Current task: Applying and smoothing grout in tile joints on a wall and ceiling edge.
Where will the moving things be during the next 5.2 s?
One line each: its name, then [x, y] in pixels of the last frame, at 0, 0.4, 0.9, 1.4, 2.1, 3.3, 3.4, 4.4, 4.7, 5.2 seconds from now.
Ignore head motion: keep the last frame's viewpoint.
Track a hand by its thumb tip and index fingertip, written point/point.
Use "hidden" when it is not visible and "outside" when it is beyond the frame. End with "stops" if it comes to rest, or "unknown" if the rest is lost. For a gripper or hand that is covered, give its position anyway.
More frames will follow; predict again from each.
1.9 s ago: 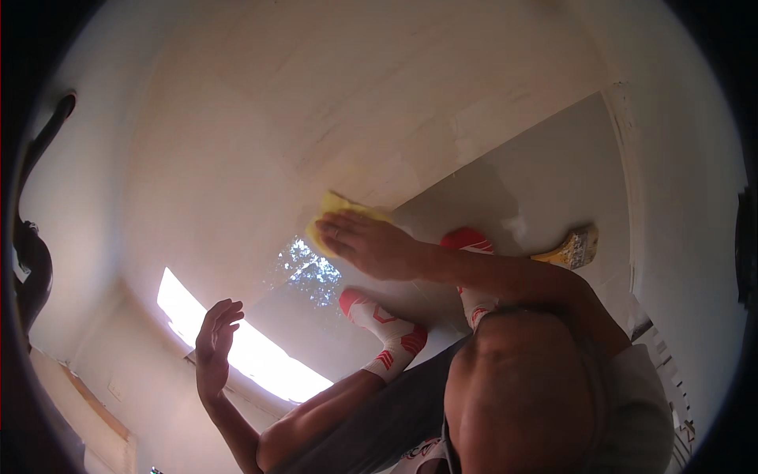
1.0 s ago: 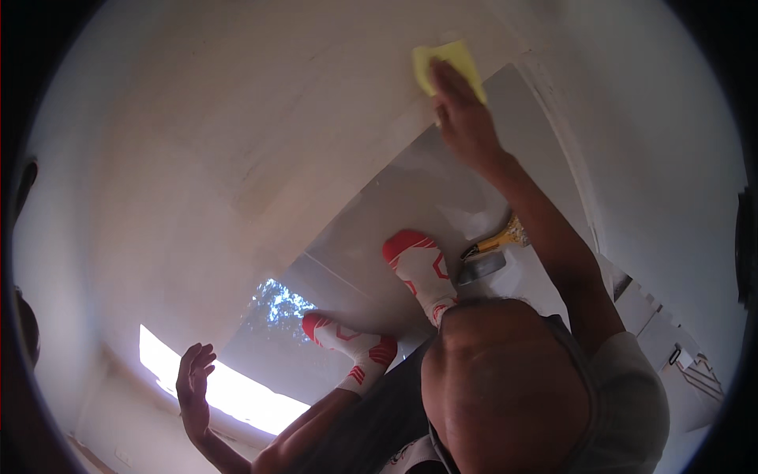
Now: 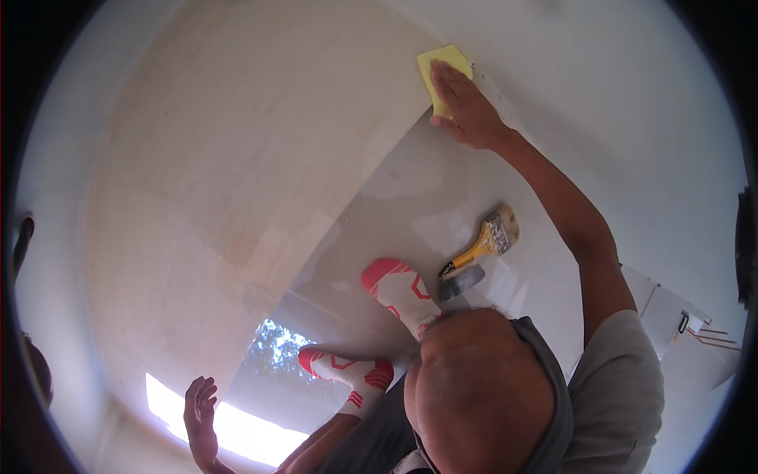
yellow cloth: [444, 73] [390, 123] [257, 270] [170, 204] [242, 268] [241, 274] [260, 285] [276, 132] stops
metal scraper blade: [462, 281] [462, 281] [462, 281] [462, 281] [462, 281] [462, 281] [462, 281] [462, 281] [462, 281] [441, 259]
left hand: [204, 396]/[200, 375] [213, 381]/[207, 358] [291, 334]/[283, 311] [257, 400]/[250, 387] [255, 437]/[243, 423] [237, 426]/[226, 411] [238, 427]/[227, 413] [200, 387]/[202, 379] [189, 362]/[187, 346] [225, 375]/[215, 358]
right hand: [436, 105]/[443, 65] [356, 171]/[376, 115] [289, 311]/[252, 281] [195, 235]/[169, 211] [280, 283]/[235, 270] [254, 241]/[233, 259] [274, 258]/[256, 277] [440, 158]/[442, 153] [462, 268]/[445, 244] [460, 248]/[451, 239]

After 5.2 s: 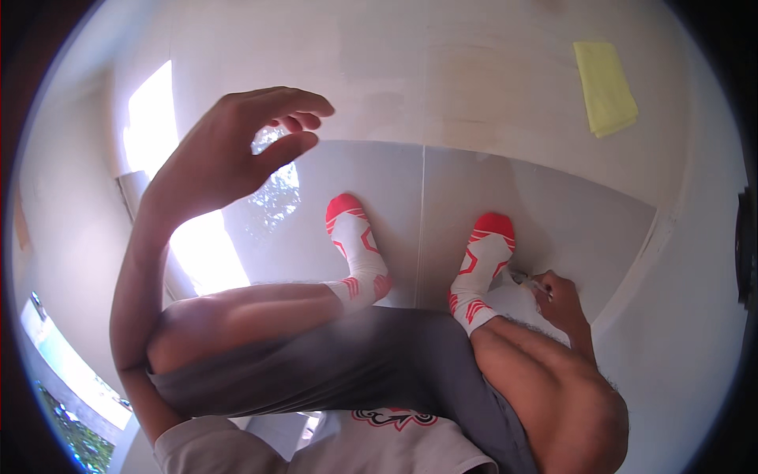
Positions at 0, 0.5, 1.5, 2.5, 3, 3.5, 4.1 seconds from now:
yellow cloth: [605, 88] [605, 88] [605, 88] [605, 88] [596, 101] [557, 297] [518, 351]
yellow-handled paintbrush: [549, 295] [549, 295] [549, 295] [549, 295] [549, 295] [543, 285] [517, 345]
metal scraper blade: [527, 282] [435, 101] [454, 41] [336, 207] [604, 93] [537, 299] [501, 360]
left hand: [310, 139]/[324, 111] [226, 211]/[232, 182] [216, 236]/[223, 200] [194, 112]/[223, 130] [350, 87]/[362, 82] [392, 105]/[419, 95] [648, 162]/[650, 160]
right hand: [540, 292]/[543, 280] [475, 91]/[444, 87] [493, 37]/[453, 36] [370, 210]/[381, 191] [598, 100]/[620, 106] [525, 292]/[535, 278] [497, 351]/[517, 346]

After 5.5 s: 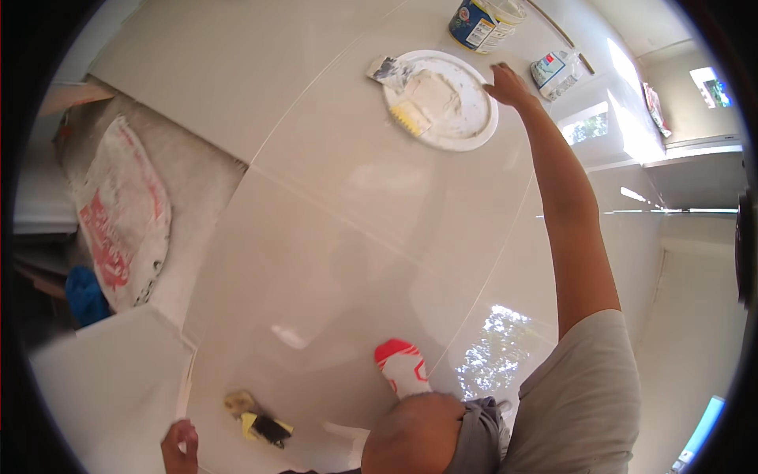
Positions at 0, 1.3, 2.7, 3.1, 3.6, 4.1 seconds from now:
blue and white paint bucket: [486, 21] [438, 43] [215, 435] [208, 436] stops
left hand: [193, 434]/[190, 428] outside [271, 466]/[256, 471] [312, 473]/[302, 473] [286, 462]/[275, 462] outside
right hand: [488, 86]/[494, 72] [494, 61]/[496, 44] [212, 400]/[206, 411] [198, 404]/[188, 410] [253, 446]/[250, 452] [307, 443]/[301, 442]

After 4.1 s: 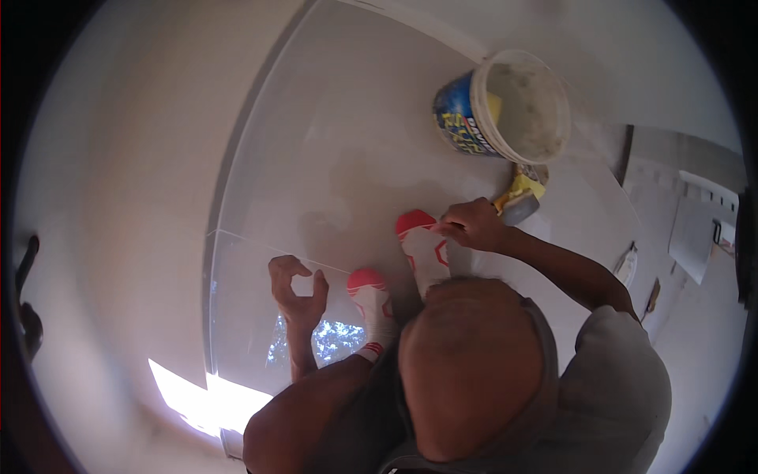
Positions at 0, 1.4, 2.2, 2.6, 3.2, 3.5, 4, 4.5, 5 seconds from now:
yellow-handled paintbrush: [521, 185] [521, 185] [508, 185] [433, 221] [314, 25] [302, 29] [272, 81] [337, 41] [364, 167]
left hand: [301, 279]/[295, 281] [352, 257]/[350, 249] [216, 259]/[192, 251] [228, 253]/[193, 236] [234, 296]/[229, 287] [236, 305]/[232, 298] [232, 302]/[228, 295] [201, 330]/[195, 323] [186, 346]/[181, 339]
right hand: [438, 231]/[433, 222] [522, 182]/[525, 168] [522, 185]/[524, 173] [436, 208]/[430, 184] [319, 29]/[320, 6] [301, 34]/[304, 13] [278, 85]/[280, 62] [323, 78]/[321, 49] [346, 223]/[323, 191]

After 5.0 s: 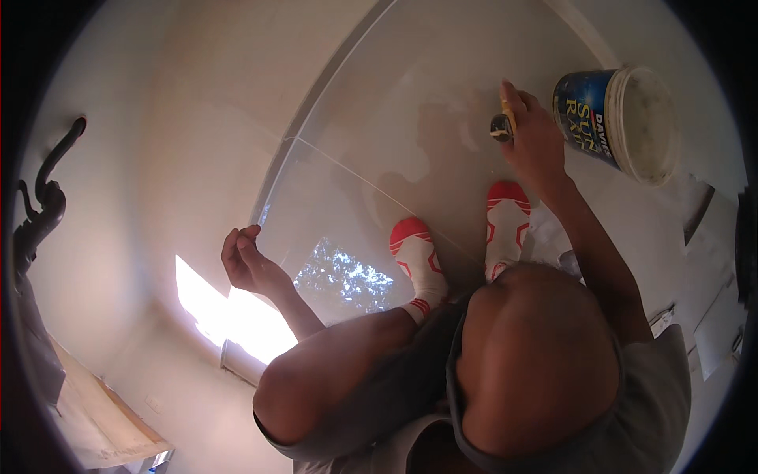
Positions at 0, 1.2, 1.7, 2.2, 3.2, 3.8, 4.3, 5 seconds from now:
yellow cloth: hidden hidden [608, 268] [608, 268] [608, 268] [608, 268] [608, 268] [623, 263]
yellow-handled paintbrush: [507, 118] outside [352, 134] [397, 40] [614, 236] [591, 333] stops
left hand: [240, 236]/[237, 228] [283, 230]/[293, 228] [287, 213]/[290, 211] [286, 203]/[282, 197] [430, 14]/outside [513, 1]/outside [520, 12]/[534, 3] [543, 21]/[551, 7]
right hand: [454, 168]/[444, 129] outside [343, 115]/[342, 86] [375, 45]/[383, 28] [608, 247]/[615, 232] [601, 327]/[595, 329] [569, 248]/[597, 238] [613, 255]/[620, 254]

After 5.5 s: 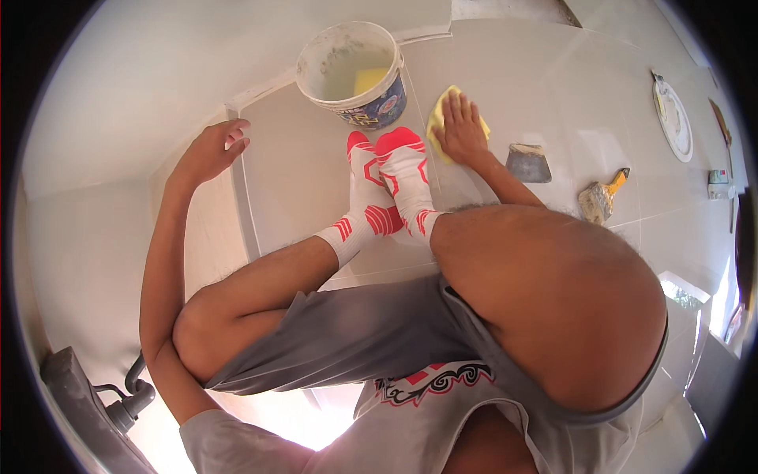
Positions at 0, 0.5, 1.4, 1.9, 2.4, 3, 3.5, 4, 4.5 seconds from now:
yellow cloth: [455, 122] [485, 115] stops
yellow sponge: [370, 81] [370, 81] [370, 81] [363, 97] hidden hidden hidden hidden hidden
left hand: [243, 138]/[244, 123] [230, 147]/[228, 131] [307, 195]/[291, 178] [291, 175]/[288, 165] [353, 150]/[334, 123] [359, 137]/[346, 104] [278, 131]/[273, 114] [225, 137]/[222, 128] [211, 144]/[211, 136]
right hand: [432, 145]/[442, 113] [493, 92]/[498, 63] [395, 100]/[350, 86] [398, 103]/[380, 96] [391, 88]/[387, 86] [388, 88]/[385, 77] [376, 72]/[377, 70] [368, 58]/[386, 62] [361, 61]/[382, 64]

